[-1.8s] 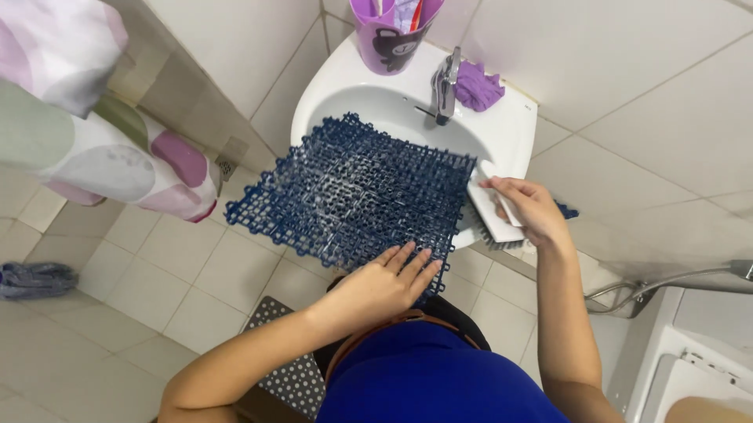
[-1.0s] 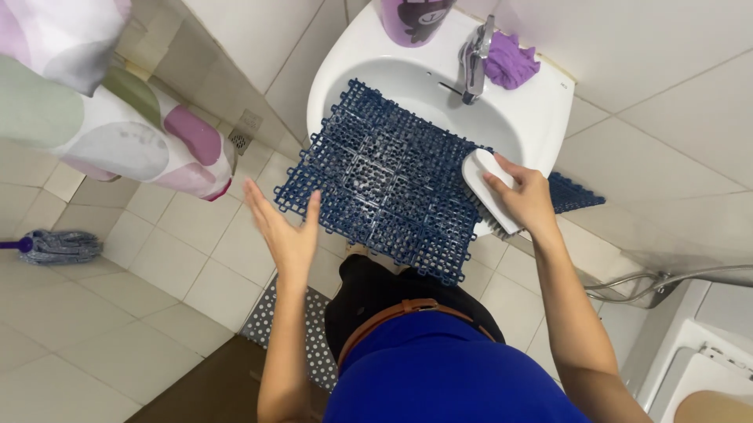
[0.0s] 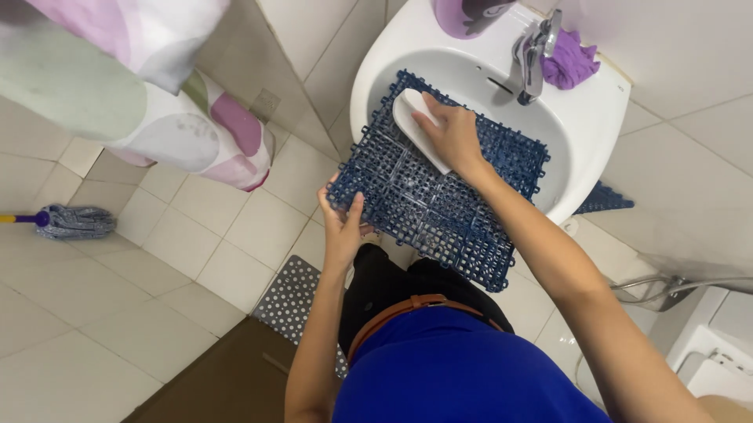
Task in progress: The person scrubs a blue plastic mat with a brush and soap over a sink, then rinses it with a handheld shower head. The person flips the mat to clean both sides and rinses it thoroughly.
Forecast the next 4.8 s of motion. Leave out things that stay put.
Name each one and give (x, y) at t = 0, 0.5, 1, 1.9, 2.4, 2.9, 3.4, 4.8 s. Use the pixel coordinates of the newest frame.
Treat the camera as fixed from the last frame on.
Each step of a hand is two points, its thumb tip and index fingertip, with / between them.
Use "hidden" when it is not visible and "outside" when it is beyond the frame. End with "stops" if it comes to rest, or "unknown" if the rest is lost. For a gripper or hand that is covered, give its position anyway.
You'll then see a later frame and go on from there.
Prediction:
blue plastic grid mat: (438, 180) (448, 181) (453, 173) (466, 172) (466, 166) (464, 169) (459, 167) (457, 170)
white scrub brush: (421, 129) (415, 131) (481, 182) (448, 193) (491, 199) (535, 197) (483, 132) (386, 175)
left hand: (362, 197)/(340, 177) (337, 191)/(342, 179) (345, 191)/(344, 177) (377, 188)/(361, 173) (375, 195)/(359, 180) (373, 201)/(356, 185) (372, 209)/(358, 195) (360, 198)/(348, 187)
right hand: (413, 117)/(414, 112) (409, 117)/(420, 97) (486, 173)/(490, 164) (425, 195)/(436, 166) (488, 202)/(498, 184) (535, 185)/(554, 172) (479, 116)/(496, 100) (374, 180)/(386, 150)

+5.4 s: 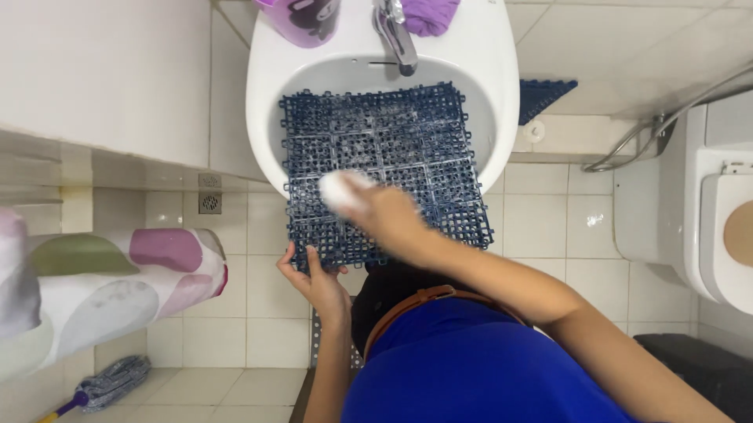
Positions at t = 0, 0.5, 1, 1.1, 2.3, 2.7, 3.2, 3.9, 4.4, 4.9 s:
blue plastic grid mat: (381, 172) (381, 170) (381, 169) (378, 170) (371, 167) (355, 142) (345, 146) (343, 158) (351, 181) (281, 170)
white scrub brush: (351, 197) (460, 137) (502, 126) (505, 130) (482, 151) (409, 217) (401, 198) (428, 184) (497, 105) (480, 104)
left hand: (309, 248)/(294, 243) (306, 245)/(289, 239) (425, 264)/(406, 203) (432, 263)/(406, 199) (418, 191)/(437, 158) (355, 209)/(358, 185) (329, 219)/(340, 197) (342, 233)/(367, 198) (347, 243)/(352, 225) (160, 324)/(87, 321)
right hand: (339, 209)/(343, 174) (453, 123)/(467, 103) (519, 98)/(514, 88) (524, 103)/(518, 95) (508, 128)/(499, 113) (423, 240)/(422, 192) (420, 200)/(422, 163) (446, 179)/(449, 146) (515, 82)/(510, 72) (500, 87)/(505, 62)

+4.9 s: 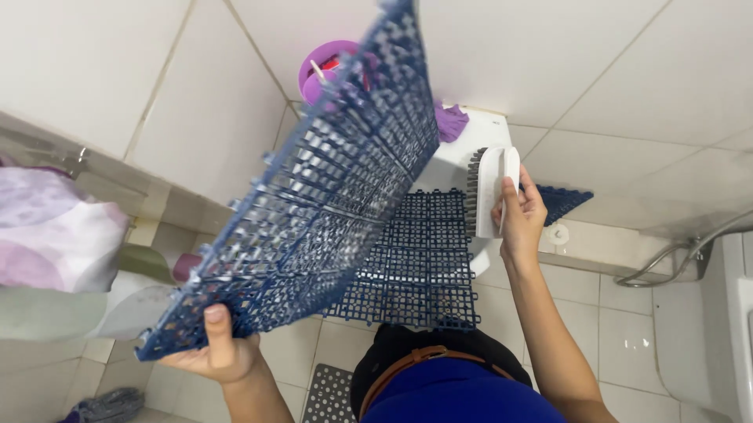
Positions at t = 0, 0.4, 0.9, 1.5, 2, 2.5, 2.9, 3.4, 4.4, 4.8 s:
blue plastic grid mat: (324, 211) (310, 258) (328, 274) (311, 271) (355, 255) (359, 233) (357, 235) (359, 233) (360, 229) (368, 231)
white scrub brush: (492, 192) (484, 187) (376, 206) (429, 201) (493, 209) (348, 309) (359, 312) (340, 288) (401, 248) (401, 251)
left hand: (211, 305)/(164, 292) (227, 334)/(229, 319) (252, 347)/(252, 333) (228, 342)/(226, 308) (286, 311)/(276, 285) (296, 304)/(292, 284) (300, 305)/(294, 286) (283, 304)/(298, 286) (300, 302)/(292, 285) (301, 300)/(293, 285)
right hand: (508, 180)/(515, 163) (498, 175)/(502, 159) (384, 201)/(386, 170) (439, 196)/(438, 169) (531, 213)/(522, 174) (350, 303)/(335, 275) (356, 304)/(347, 282) (337, 290)/(331, 274) (396, 244)/(394, 236) (400, 253)/(399, 235)

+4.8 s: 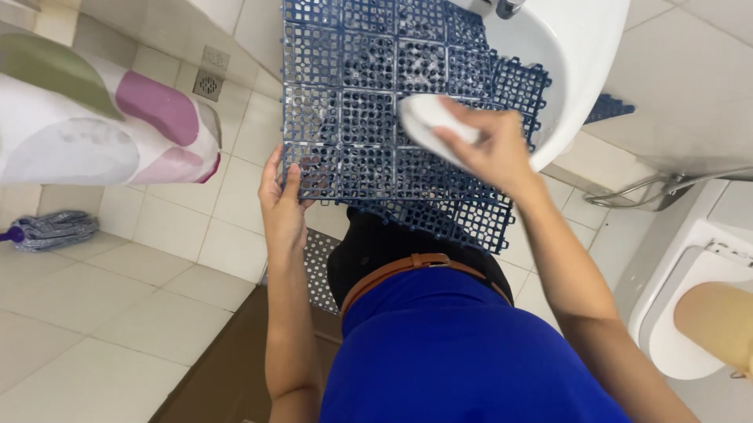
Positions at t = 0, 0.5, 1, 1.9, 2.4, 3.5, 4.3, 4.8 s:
blue plastic grid mat: (392, 94) (395, 95) (403, 93) (401, 98) (400, 98) (404, 99) (408, 94) (398, 79)
white scrub brush: (440, 130) (496, 133) (492, 150) (444, 117) (388, 135) (335, 29) (494, 98) (553, 106)
left hand: (295, 165)/(284, 143) (295, 162)/(285, 141) (298, 159)/(287, 137) (301, 159)/(292, 136) (301, 160)/(292, 137) (312, 166)/(306, 144) (292, 112)/(288, 105) (325, 81)/(296, 44)
right hand: (440, 132)/(442, 109) (490, 141)/(488, 126) (503, 152)/(503, 146) (441, 123)/(448, 110) (390, 131)/(395, 105) (327, 41)/(326, 8) (493, 84)/(500, 56) (565, 94)/(579, 64)

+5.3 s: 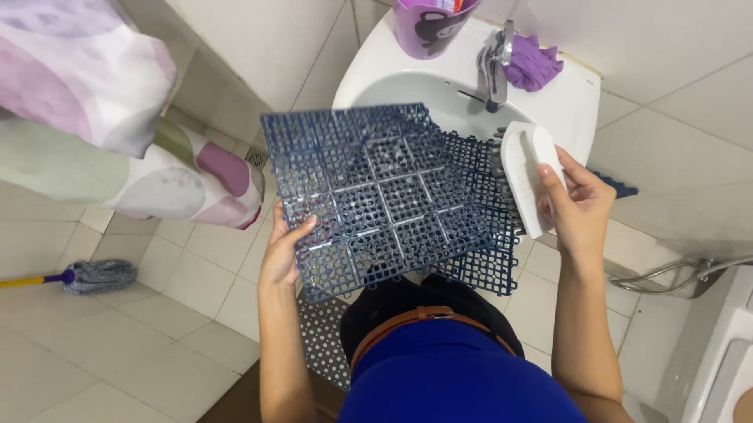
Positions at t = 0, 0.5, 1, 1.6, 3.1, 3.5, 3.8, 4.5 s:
blue plastic grid mat: (376, 194) (374, 189) (380, 187) (385, 188) (381, 188) (385, 184) (379, 184) (393, 184)
white scrub brush: (531, 176) (360, 221) (332, 214) (354, 141) (462, 171) (398, 190) (427, 181) (532, 188)
left hand: (315, 222)/(298, 195) (327, 233)/(294, 201) (330, 231)/(295, 201) (339, 227)/(307, 197) (333, 219)/(309, 190) (334, 217)/(310, 188) (332, 212)/(307, 183) (336, 209)/(311, 176)
right hand: (543, 170)/(553, 148) (363, 227)/(359, 198) (333, 214)/(334, 195) (347, 129)/(356, 105) (459, 158)/(468, 152) (397, 187)/(410, 165) (427, 174)/(431, 172) (536, 173)/(549, 156)

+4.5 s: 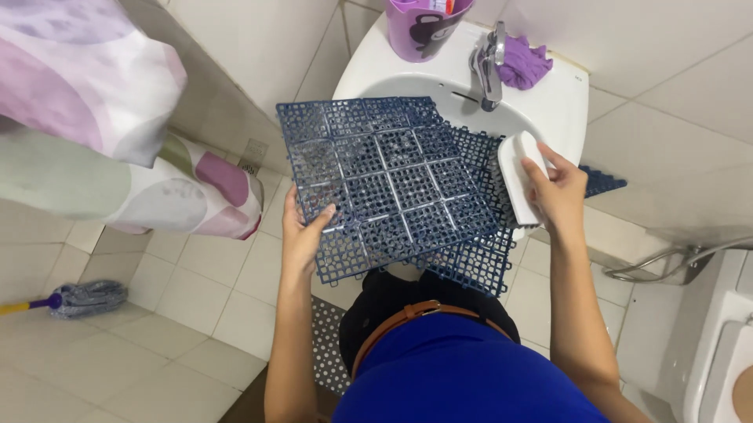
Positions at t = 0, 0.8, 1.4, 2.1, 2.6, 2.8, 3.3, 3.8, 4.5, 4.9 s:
blue plastic grid mat: (386, 182) (361, 191) (367, 189) (368, 188) stops
white scrub brush: (522, 177) (435, 224) (407, 206) (413, 212) (424, 203) (381, 209) (379, 226) (396, 197) (362, 194) (349, 188)
left hand: (331, 209)/(304, 179) (321, 239)/(281, 208) (325, 235)/(287, 205) (326, 234)/(288, 207) stops
right hand: (526, 162)/(537, 146) (435, 216)/(428, 189) (407, 201)/(400, 175) (411, 208)/(418, 209) (419, 196)/(407, 178) (378, 210)/(370, 184) (374, 225)/(362, 199) (388, 190)/(383, 169) (352, 186)/(354, 160) (334, 184)/(333, 156)

